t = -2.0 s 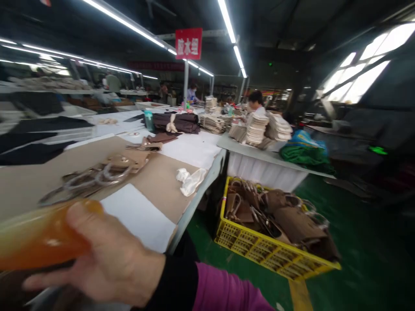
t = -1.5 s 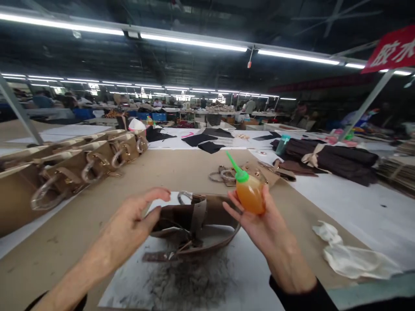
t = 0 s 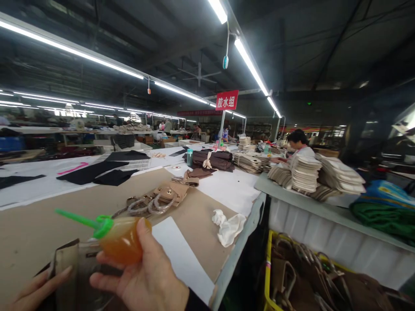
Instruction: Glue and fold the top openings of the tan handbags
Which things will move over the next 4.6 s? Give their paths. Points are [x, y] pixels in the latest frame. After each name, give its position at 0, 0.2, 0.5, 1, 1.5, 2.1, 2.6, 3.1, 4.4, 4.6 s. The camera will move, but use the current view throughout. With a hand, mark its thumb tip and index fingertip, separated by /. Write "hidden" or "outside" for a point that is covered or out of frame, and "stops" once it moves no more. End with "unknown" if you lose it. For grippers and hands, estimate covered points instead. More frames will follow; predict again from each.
amber glue bottle with green nozzle: [122, 240] [129, 245] [132, 279] [143, 251] [124, 264] [131, 262] [134, 265] [135, 265] outside outside
right hand: [148, 216]/[120, 229] [155, 217]/[124, 233] [134, 260]/[127, 265] [134, 262]/[152, 227] [117, 275]/[135, 238] [126, 271]/[141, 237] [129, 273]/[142, 241] [130, 272]/[143, 241] outside outside

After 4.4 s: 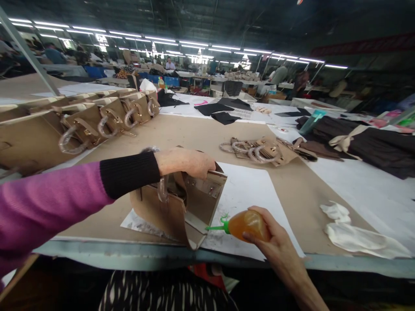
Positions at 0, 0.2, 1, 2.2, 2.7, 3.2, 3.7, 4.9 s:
amber glue bottle with green nozzle: [247, 226] [245, 224] [235, 194] [232, 205] [229, 212] [227, 224] [228, 236] [229, 239]
tan handbag with wrapped handles: [178, 206] [177, 202] [171, 188] [163, 198] stops
right hand: [244, 229]/[248, 212] [245, 225]/[248, 211] [234, 193]/[239, 188] [233, 201]/[232, 198] [230, 209]/[230, 204] [227, 222]/[227, 216] [230, 231]/[228, 224] [229, 235]/[232, 225]

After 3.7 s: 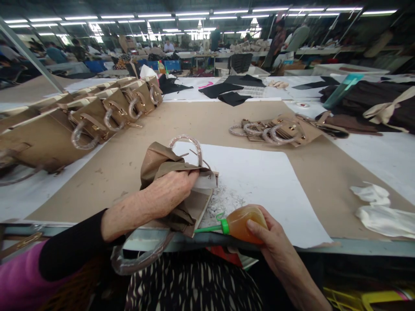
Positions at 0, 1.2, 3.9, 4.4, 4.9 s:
amber glue bottle with green nozzle: [245, 224] [247, 227] hidden hidden [366, 217]

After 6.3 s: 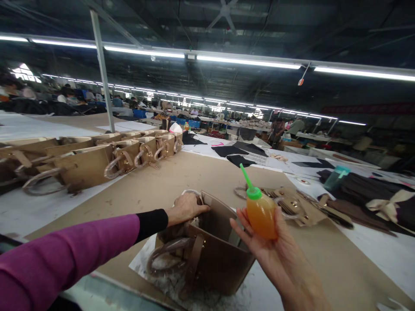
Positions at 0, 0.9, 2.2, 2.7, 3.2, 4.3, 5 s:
amber glue bottle with green nozzle: [261, 214] [273, 221] [268, 239] [267, 239] [264, 246] [260, 257] [254, 290]
tan handbag with wrapped handles: [211, 249] hidden hidden [175, 264] [175, 263] [174, 265] [174, 267]
right hand: [274, 203]/[257, 202] [287, 211]/[270, 210] [268, 242]/[278, 226] [267, 241]/[275, 227] [262, 248]/[268, 232] [257, 259]/[265, 243] [250, 293]/[255, 272]

